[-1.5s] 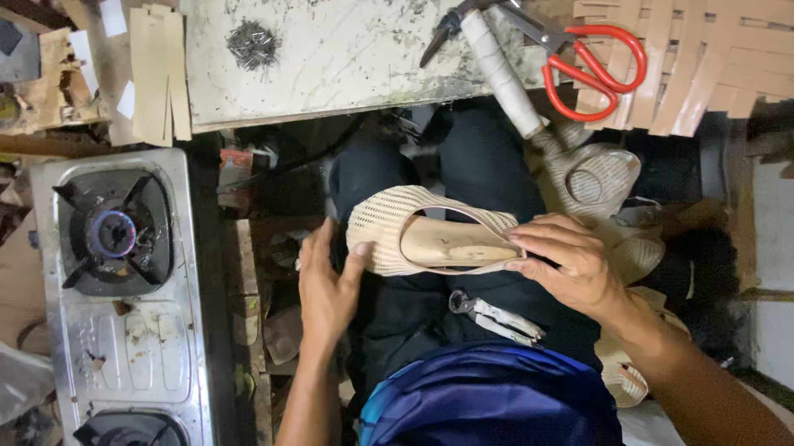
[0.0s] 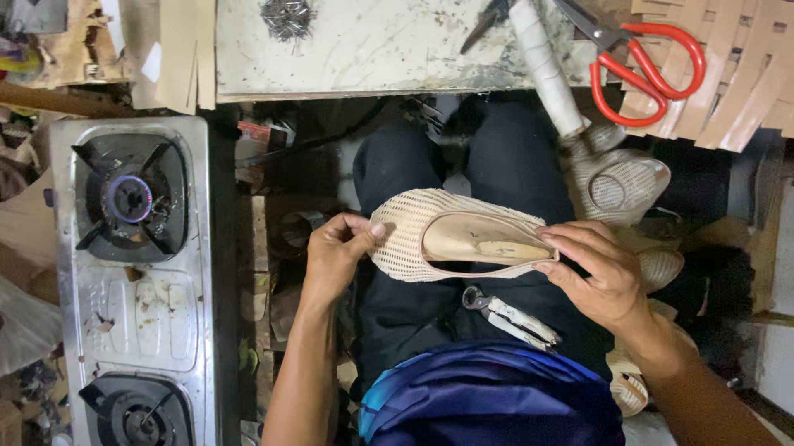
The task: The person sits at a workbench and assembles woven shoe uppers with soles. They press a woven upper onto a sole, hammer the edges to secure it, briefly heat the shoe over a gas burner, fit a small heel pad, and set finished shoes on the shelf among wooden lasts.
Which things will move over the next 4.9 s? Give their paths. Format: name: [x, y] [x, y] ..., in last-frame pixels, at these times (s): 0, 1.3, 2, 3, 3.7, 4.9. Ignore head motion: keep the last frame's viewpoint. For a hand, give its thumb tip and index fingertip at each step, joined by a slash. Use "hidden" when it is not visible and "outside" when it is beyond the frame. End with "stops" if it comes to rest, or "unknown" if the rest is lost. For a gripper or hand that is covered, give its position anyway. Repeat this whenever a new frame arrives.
beige woven shoe on wooden last: [459, 237] [457, 244] [466, 233] [470, 254] [477, 273] [437, 257]
pincers with white-wrapped handles: [509, 316] [509, 316] [509, 316] [509, 316] [509, 316] [526, 285]
left hand: [381, 226]/[373, 231] [369, 226]/[367, 238] [380, 218]/[375, 232] [372, 255]/[375, 264] [429, 317]/[389, 259] [402, 212]/[408, 187]
right hand: [539, 266]/[548, 237] [545, 266]/[551, 240] [556, 256]/[562, 230] [531, 280]/[548, 261] [483, 307]/[491, 265] [531, 299]/[525, 252]

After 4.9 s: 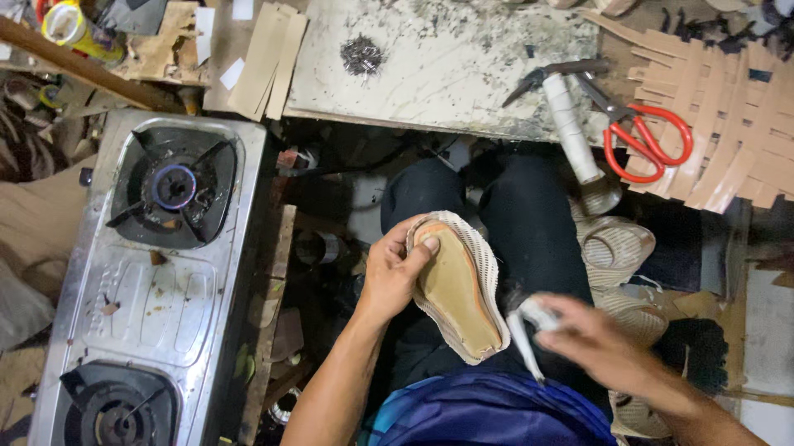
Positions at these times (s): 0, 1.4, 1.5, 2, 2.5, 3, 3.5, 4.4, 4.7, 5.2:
beige woven shoe on wooden last: [459, 285] [538, 332] [541, 332] [522, 317] [512, 315] [493, 316] [497, 308] [493, 299] [473, 290] [476, 272]
pincers with white-wrapped handles: [531, 325] [618, 349] [618, 348] [567, 314] [557, 313] [541, 314] [531, 291] [538, 303] [537, 356] [549, 362]
left hand: [434, 240]/[439, 221] [537, 321]/[543, 284] [540, 320]/[546, 284] [516, 305]/[531, 259] [503, 299]/[525, 259] [499, 272]/[501, 263] [489, 290]/[503, 246] [481, 281]/[489, 234] [462, 264]/[456, 221] [404, 248]/[389, 193]
right hand: [536, 338]/[530, 296] [592, 354]/[602, 377] [594, 355]/[605, 377] [543, 322]/[545, 314] [545, 332]/[555, 343] [527, 326]/[536, 326] [518, 303]/[528, 298] [530, 308]/[535, 298] [530, 367]/[536, 358] [560, 295]/[527, 284]

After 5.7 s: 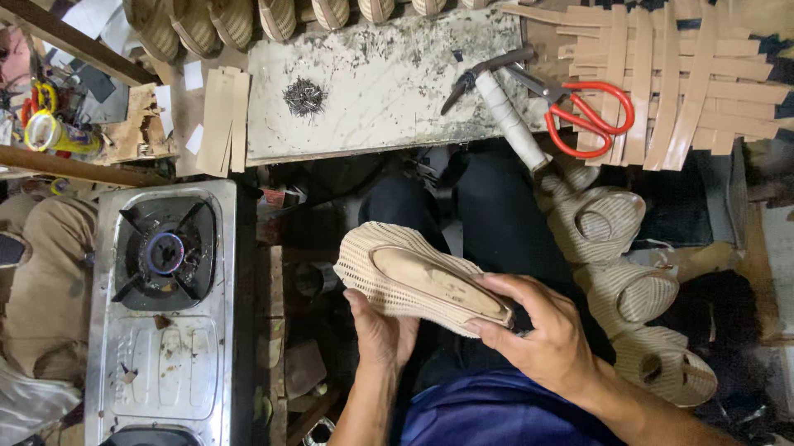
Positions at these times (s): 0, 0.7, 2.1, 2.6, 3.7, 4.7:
beige woven shoe on wooden last: [422, 280] [459, 326] [484, 368] [484, 277] [470, 244] [449, 243]
pincers with white-wrapped handles: [525, 347] [525, 347] [525, 347] [525, 347] [548, 248] [524, 213]
left hand: [345, 291]/[391, 250] [423, 313]/[437, 279] [430, 349]/[516, 326] [473, 302]/[453, 264] [494, 256]/[487, 240] [487, 246]/[482, 232]
right hand: [475, 324]/[488, 278] [503, 313]/[495, 283] [530, 335]/[531, 337] [529, 304]/[520, 289] [555, 262]/[536, 251] [527, 229]/[534, 228]

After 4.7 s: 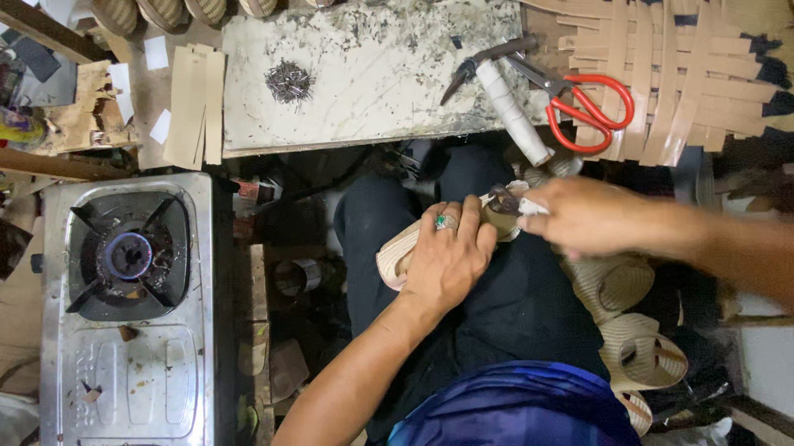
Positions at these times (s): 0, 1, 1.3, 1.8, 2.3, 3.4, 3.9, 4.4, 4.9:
beige woven shoe on wooden last: [444, 238] [461, 240] [461, 240] [462, 238] [462, 238] [460, 233] [454, 233] [456, 230] [457, 225]
pincers with white-wrapped handles: [524, 207] [544, 248] [549, 235] [545, 225] [549, 222] [537, 233] [539, 236] [546, 230] [537, 239]
left hand: [483, 240]/[478, 226] [489, 256]/[489, 232] [492, 257]/[491, 230] [491, 254]/[493, 234] [493, 256]/[494, 241] [480, 252]/[490, 240] [483, 253]/[477, 246] [488, 250]/[477, 239] [493, 238]/[482, 229]
right hand: [521, 222]/[527, 221] [536, 254]/[546, 258] [553, 245]/[559, 245] [553, 244]/[558, 235] [553, 234]/[566, 248] [541, 254]/[555, 247] [528, 247]/[534, 243] [521, 233]/[525, 235] [521, 249]/[522, 247]

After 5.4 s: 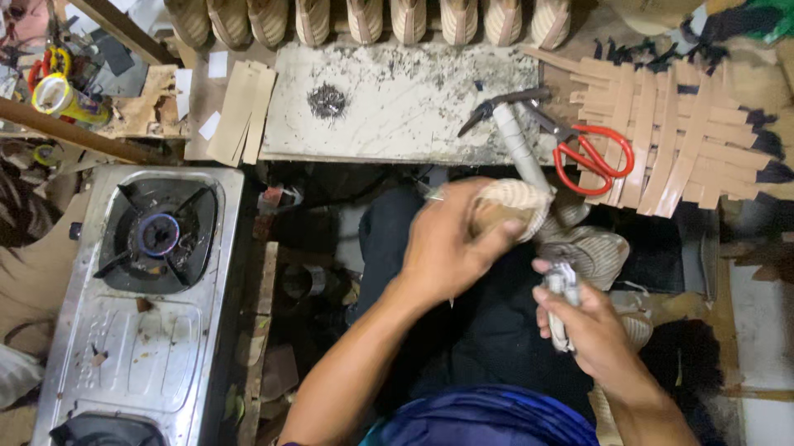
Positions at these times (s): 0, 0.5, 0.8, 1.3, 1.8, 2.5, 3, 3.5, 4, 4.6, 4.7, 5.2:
beige woven shoe on wooden last: [496, 221] [444, 227] [449, 225] [459, 229] [458, 230] [451, 224] [455, 220] [459, 225] [456, 224] [458, 225] stops
pincers with white-wrapped handles: [561, 295] [463, 305] [439, 305] [456, 303] [452, 301] [439, 285] [442, 291] [461, 297] [456, 281] [457, 285] [462, 283] [483, 289]
left hand: [505, 233]/[485, 194] [398, 273]/[390, 251] [406, 281]/[400, 257] [415, 290]/[413, 268] [416, 292]/[413, 269] [402, 275]/[401, 255] [417, 263]/[421, 238] [424, 277]/[425, 244] [412, 268]/[418, 241] [425, 263]/[428, 231] [423, 264]/[426, 232] [416, 268]/[416, 230]
right hand: [544, 293]/[540, 265] [453, 319]/[445, 314] [438, 312]/[426, 295] [454, 317]/[450, 289] [458, 320]/[446, 283] [437, 292]/[435, 273] [445, 304]/[446, 277] [460, 303]/[454, 293] [452, 290]/[451, 274] [459, 296]/[459, 283] [463, 300]/[463, 282] [465, 291]/[467, 278]

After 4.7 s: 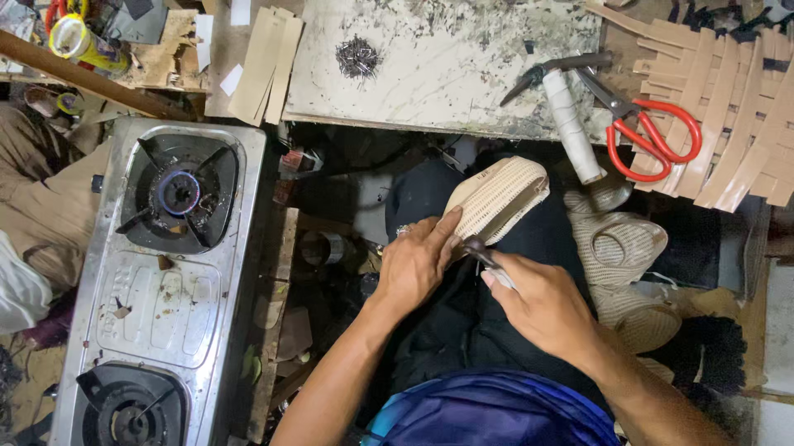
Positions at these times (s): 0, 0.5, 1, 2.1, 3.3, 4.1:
beige woven shoe on wooden last: [495, 204] [493, 210] [492, 205] [496, 245] [458, 249] [459, 248]
pincers with white-wrapped handles: [493, 266] [516, 275] [475, 255] [590, 287] [582, 273] [549, 278]
left hand: [451, 242]/[457, 209] [443, 246]/[447, 206] [444, 251]/[443, 199] [415, 230]/[405, 185] [413, 219]/[439, 216] [408, 224]/[434, 214]
right hand: [493, 284]/[494, 265] [497, 275]/[500, 261] [476, 267]/[489, 267] [554, 296]/[562, 269] [570, 272]/[562, 254] [533, 286]/[532, 272]

